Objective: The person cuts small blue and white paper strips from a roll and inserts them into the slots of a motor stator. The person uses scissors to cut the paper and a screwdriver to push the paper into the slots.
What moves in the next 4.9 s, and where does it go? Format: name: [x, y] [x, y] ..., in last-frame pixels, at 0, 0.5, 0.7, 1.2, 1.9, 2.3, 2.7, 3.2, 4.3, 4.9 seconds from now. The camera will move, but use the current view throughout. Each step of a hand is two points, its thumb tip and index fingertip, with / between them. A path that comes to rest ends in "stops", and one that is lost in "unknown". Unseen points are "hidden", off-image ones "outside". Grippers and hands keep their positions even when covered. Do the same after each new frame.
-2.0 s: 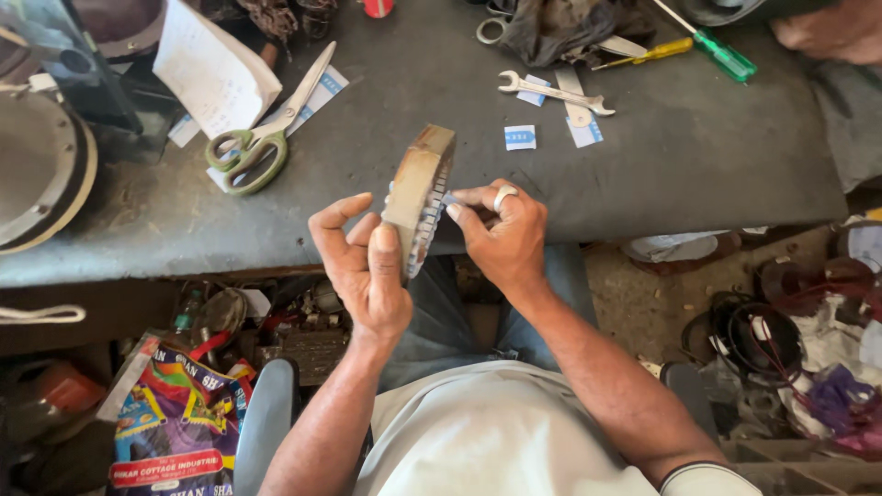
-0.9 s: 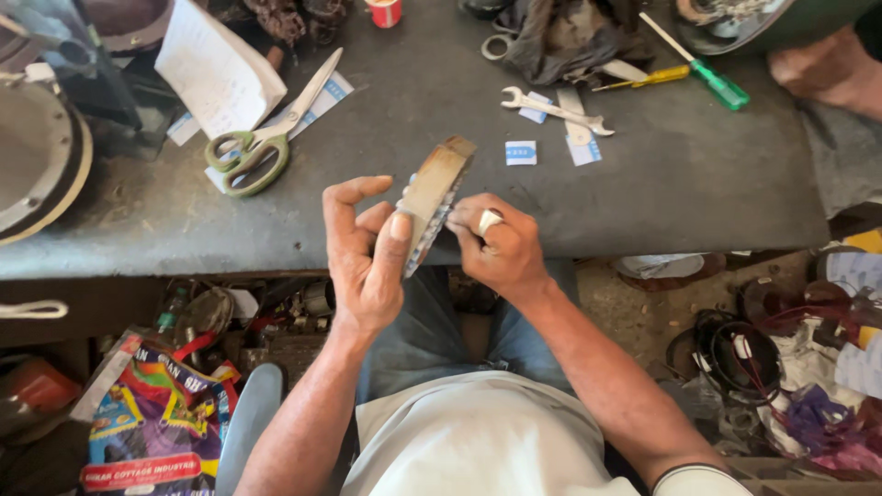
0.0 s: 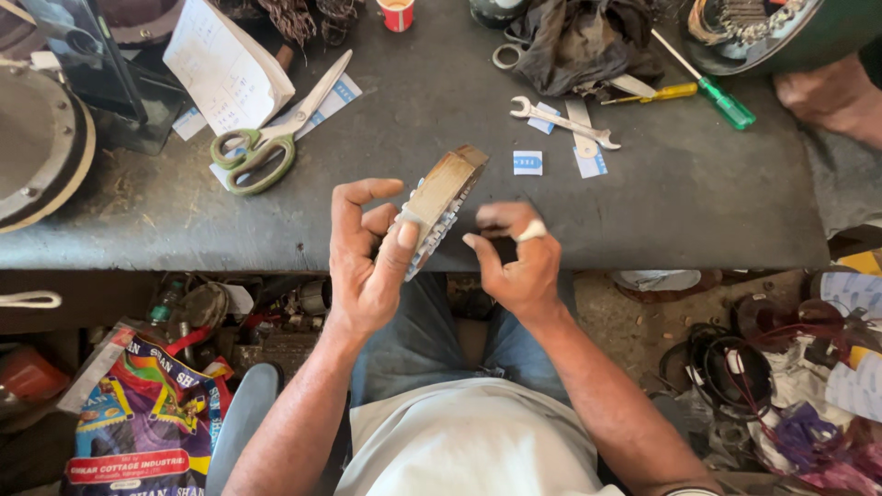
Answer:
metal motor stator ring: [441, 211] [466, 247] [463, 244] [461, 227] [441, 208] [444, 215] [452, 214] [465, 173] [512, 156] [512, 156]
small blue and white paper piece: [528, 163] [528, 163] [528, 163] [528, 163] [528, 163] [528, 163] [528, 163] [528, 163] [498, 300] [479, 284]
left hand: [407, 227]/[390, 191] [490, 321]/[465, 278] [479, 312]/[457, 273] [457, 270]/[447, 240] [412, 198]/[446, 178] [421, 215]/[443, 176] [433, 209]/[441, 163] [460, 129]/[456, 95] [485, 299]/[486, 293] [463, 278]/[463, 282]
right hand: [467, 231]/[485, 204] [481, 233]/[528, 181] [483, 232]/[524, 190] [477, 231]/[517, 177] [463, 224]/[514, 156] [466, 225]/[514, 161] [470, 222]/[518, 148] [530, 174]/[535, 144] [523, 291]/[523, 292] [489, 303]/[490, 263]

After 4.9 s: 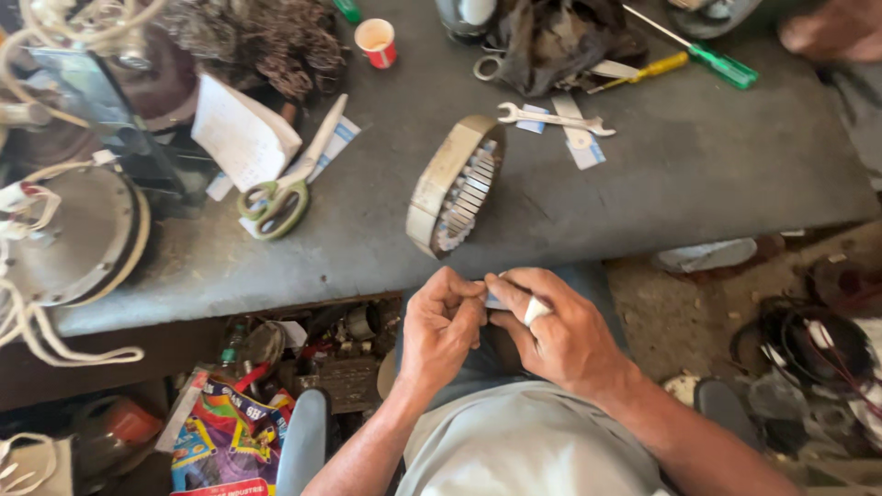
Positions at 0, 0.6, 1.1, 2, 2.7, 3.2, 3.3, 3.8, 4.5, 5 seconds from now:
metal motor stator ring: [456, 186] [456, 186] [462, 196] [450, 202] [476, 185] [464, 203] [453, 212] [454, 243] [480, 209] [466, 193]
small blue and white paper piece: [495, 298] [519, 249] [499, 207] [488, 216] [489, 218] hidden hidden hidden hidden hidden
left hand: [478, 293]/[478, 297] [461, 210]/[440, 207] [423, 189]/[414, 159] [421, 202]/[403, 167] [452, 164]/[434, 126] [429, 202]/[417, 161] [415, 219]/[407, 182] [442, 293]/[417, 246] [463, 209]/[420, 136] [444, 164]/[453, 139]
right hand: [502, 316]/[492, 278] [521, 260]/[522, 235] [498, 214]/[506, 199] [485, 228]/[497, 210] [492, 220]/[499, 218] [485, 234]/[535, 172] [482, 242]/[555, 161] [494, 250]/[528, 190] [504, 227]/[532, 163] [483, 235]/[534, 159]

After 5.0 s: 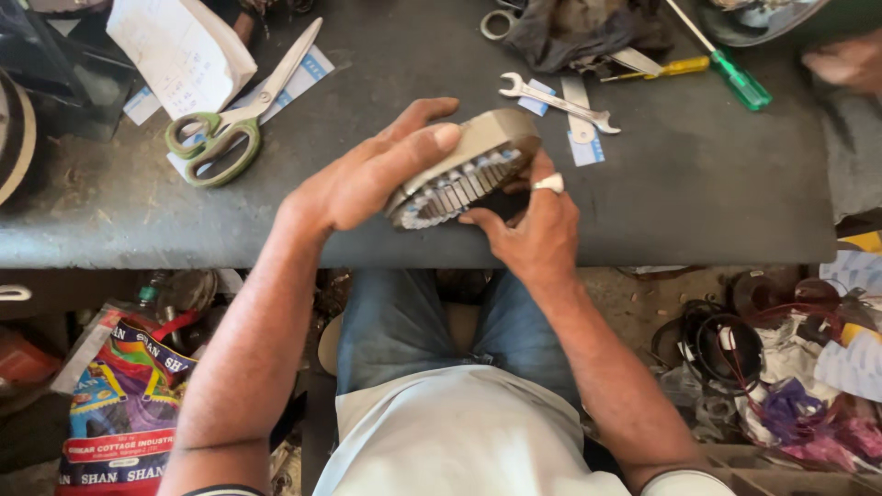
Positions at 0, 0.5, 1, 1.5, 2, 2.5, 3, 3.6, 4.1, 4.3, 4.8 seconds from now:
metal motor stator ring: [462, 171] [455, 163] [438, 150] [440, 150] [438, 143] [436, 139] [432, 140] [431, 145] [439, 151] [443, 155] [448, 158]
left hand: [445, 133]/[451, 101] [450, 129]/[459, 108] [398, 77]/[433, 86] [387, 68]/[428, 77] [399, 70]/[438, 76] [400, 69]/[437, 77] [394, 70]/[434, 77] [399, 77]/[436, 81] [414, 95]/[445, 95] [419, 101]/[450, 101] [428, 114]/[458, 110]
right hand: [463, 216]/[534, 142] [464, 218]/[539, 136] [550, 192]/[568, 166] [524, 212]/[521, 182] [500, 226]/[481, 191] [511, 218]/[492, 184] [514, 208]/[502, 168] [519, 205]/[518, 152] [520, 209]/[531, 144] stops

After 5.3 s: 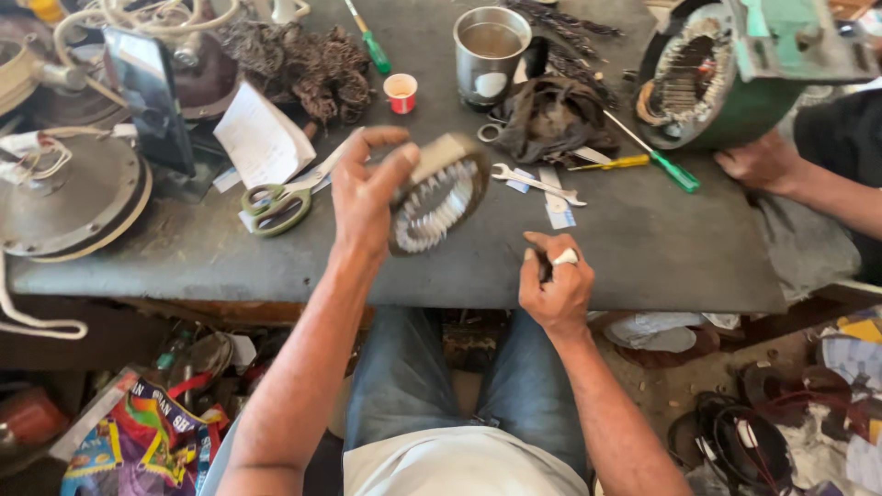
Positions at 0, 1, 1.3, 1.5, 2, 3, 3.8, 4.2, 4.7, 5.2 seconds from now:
metal motor stator ring: [437, 194] [403, 150] [387, 147] stops
green-handled scissors: [292, 194] [292, 194] [292, 194] [299, 183] [332, 166] stops
long blue and white paper strip: [318, 185] [318, 185] [318, 185] [318, 185] [299, 186] [310, 213] [305, 210] [309, 191] [465, 287] [480, 324]
left hand: [412, 153]/[405, 136] [388, 126]/[375, 120] [308, 194]/[268, 167] [312, 217]/[284, 196] [277, 224]/[235, 185] [346, 308]/[311, 260] [324, 285]/[305, 229] [301, 255]/[306, 220] [400, 296]/[411, 291] [419, 264]/[428, 262]
right hand: [534, 252]/[530, 236] [527, 252]/[524, 239] [534, 250]/[529, 237] [529, 250]/[525, 238] [529, 245]/[524, 234] [523, 248]/[518, 238] [521, 249]/[514, 241] [517, 248]/[511, 242] [514, 277]/[505, 252] [517, 255]/[519, 217]

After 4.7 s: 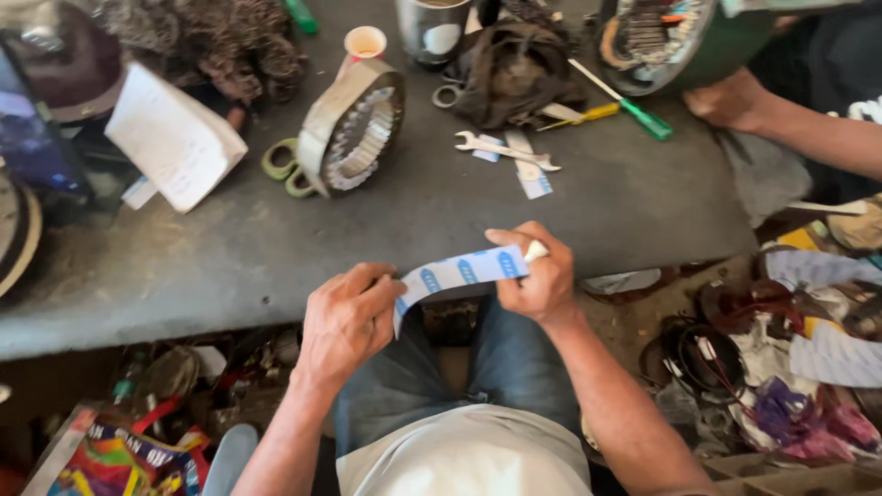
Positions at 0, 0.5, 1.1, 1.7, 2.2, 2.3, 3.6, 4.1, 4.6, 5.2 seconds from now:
green-handled scissors: [291, 165] [291, 165] [291, 165] [291, 165] [291, 165] [291, 165] [291, 165] [299, 222] [312, 227] [312, 227]
long blue and white paper strip: [456, 273] [494, 313] [482, 238] [477, 238] [457, 246] [455, 248] [452, 266] [449, 258] [440, 269] [423, 277]
small yellow screwdriver: [584, 117] [584, 117] [584, 117] [582, 122] [597, 138] [564, 159] [463, 226] stops
silver open-ended wrench: [507, 152] [507, 152] [507, 152] [507, 152] [507, 152] [507, 152] [507, 152] [507, 152] [520, 142] [538, 144]
small blue and white paper piece: [488, 147] [488, 147] [488, 147] [488, 147] [488, 147] [488, 147] [488, 147] [488, 147] [488, 147] [467, 162]
left hand: [387, 292]/[399, 286] [401, 253]/[410, 248] [445, 282]/[460, 255] [443, 274]/[457, 255] [436, 275]/[451, 255] [436, 275]/[451, 255] [393, 309]/[385, 297] [389, 314]/[368, 294] [390, 311]/[376, 297] [371, 317]/[364, 304]
right hand: [505, 254]/[495, 229] [505, 230]/[506, 189] [534, 203]/[536, 166] [596, 132]/[600, 112] [608, 158]/[607, 145] [582, 181]/[581, 168] [284, 242]/[261, 187] [300, 308]/[277, 292] [528, 150]/[530, 138] [487, 171]/[483, 171]

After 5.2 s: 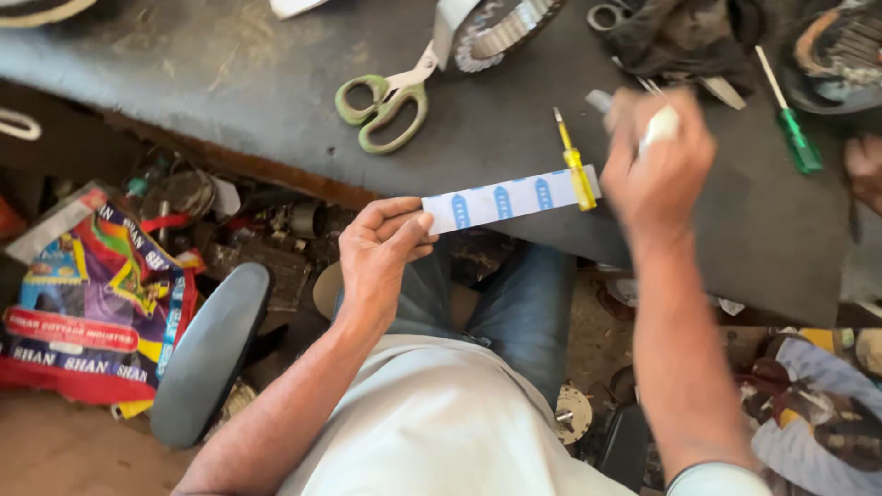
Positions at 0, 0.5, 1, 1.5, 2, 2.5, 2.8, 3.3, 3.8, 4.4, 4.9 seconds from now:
metal motor stator ring: [496, 19] [496, 19] [496, 19] [496, 19] [496, 19] [496, 19] [496, 19] [496, 19] [496, 19] [496, 19] [511, 86]
long blue and white paper strip: [507, 200] [517, 209] [617, 176] [668, 180] [669, 175] [682, 181] [693, 180] [708, 179] [686, 185] stops
small yellow screwdriver: [573, 164] [573, 164] [573, 164] [573, 164] [573, 164] [573, 164] [573, 164] [573, 164] [655, 102] [686, 99] [686, 99]
small blue and white paper piece: [601, 102] [536, 196] [601, 208] [566, 210] [559, 221] [569, 217] [581, 208] [595, 199] [638, 195] [612, 190] [551, 140]
left hand: [424, 220]/[418, 205] [431, 230]/[426, 214] [528, 202]/[518, 185] [554, 207]/[550, 189] [544, 219]/[547, 202] [548, 212]/[546, 212] [556, 198]/[557, 201] [576, 183]/[571, 176] [616, 136]/[617, 105] [577, 110]/[577, 103] [532, 51]/[507, 59]
right hand: [613, 122]/[609, 120] [545, 207]/[549, 197] [606, 227]/[611, 216] [583, 214]/[587, 199] [577, 223]/[578, 217] [583, 226]/[590, 205] [576, 229]/[601, 190] [592, 213]/[612, 190] [627, 209]/[650, 191] [606, 200]/[622, 179] [546, 156]/[560, 135]

